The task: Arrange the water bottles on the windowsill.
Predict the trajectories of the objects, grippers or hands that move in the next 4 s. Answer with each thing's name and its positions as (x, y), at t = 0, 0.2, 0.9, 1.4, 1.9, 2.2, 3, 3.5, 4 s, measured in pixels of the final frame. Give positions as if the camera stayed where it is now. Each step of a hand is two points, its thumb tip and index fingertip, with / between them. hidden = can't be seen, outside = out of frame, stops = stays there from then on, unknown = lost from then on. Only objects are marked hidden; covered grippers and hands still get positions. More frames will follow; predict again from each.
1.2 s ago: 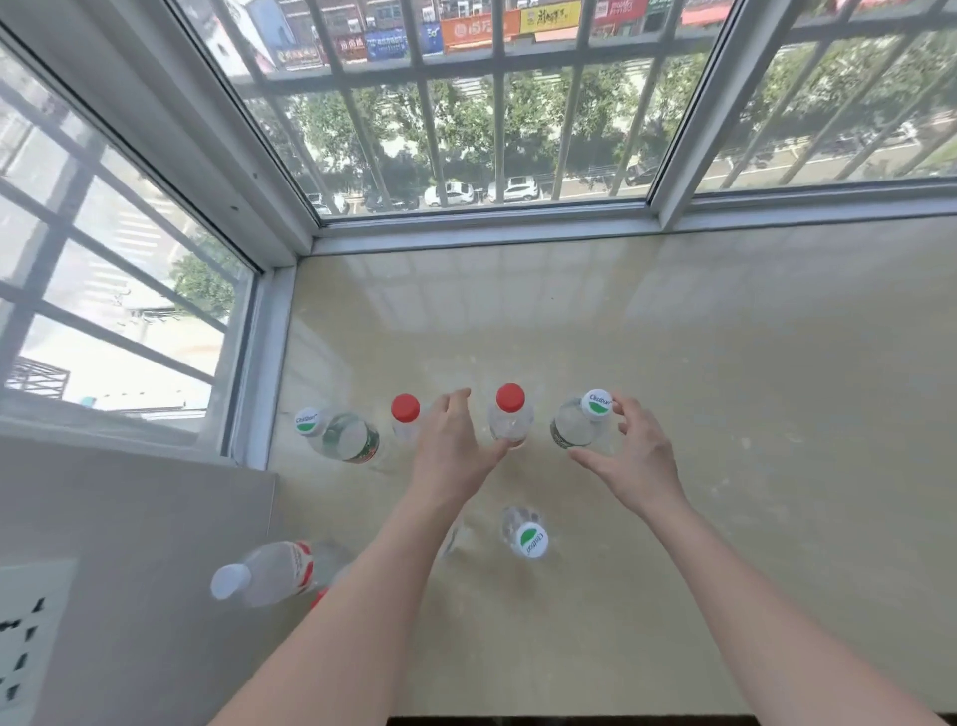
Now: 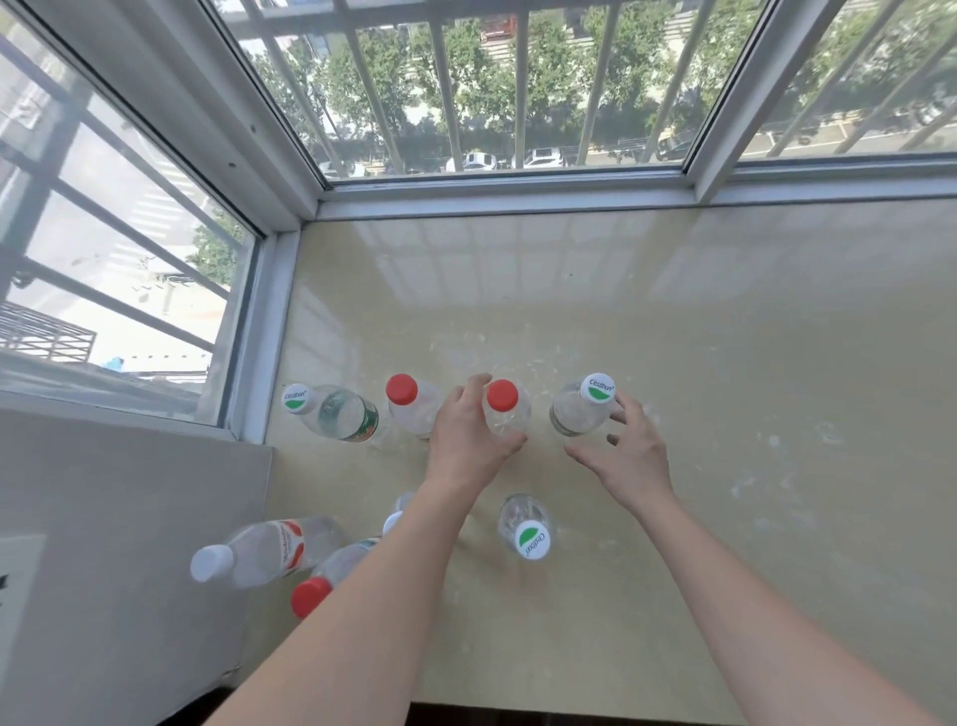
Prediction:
green-label bottle with white-green cap: (525, 527) (525, 527) (532, 533) (531, 531) (568, 525) (594, 526) stops
red-label bottle with white cap: (399, 515) (399, 515) (395, 598) (415, 554) (477, 531) (498, 529) (516, 519) stops
red-label bottle with white cap: (266, 551) (266, 551) (266, 551) (266, 551) (266, 551) (266, 551) (266, 551) (256, 561) (333, 528)
red-label bottle with red cap: (341, 573) (341, 573) (341, 573) (341, 573) (341, 573) (341, 573) (341, 573) (338, 589) (407, 553)
left hand: (527, 424)/(492, 378) (513, 437)/(471, 390) (437, 565)/(396, 503) (446, 540)/(409, 496) (504, 532)/(471, 495) (526, 548)/(491, 501) (398, 695)/(372, 644) (289, 584)/(246, 552) (359, 557)/(336, 525)
right hand: (565, 448)/(611, 397) (581, 491)/(622, 444) (506, 579)/(537, 498) (502, 564)/(533, 499) (547, 550)/(566, 511) (571, 551)/(597, 516) (506, 669)/(536, 597) (332, 615)/(370, 539) (393, 564)/(428, 524)

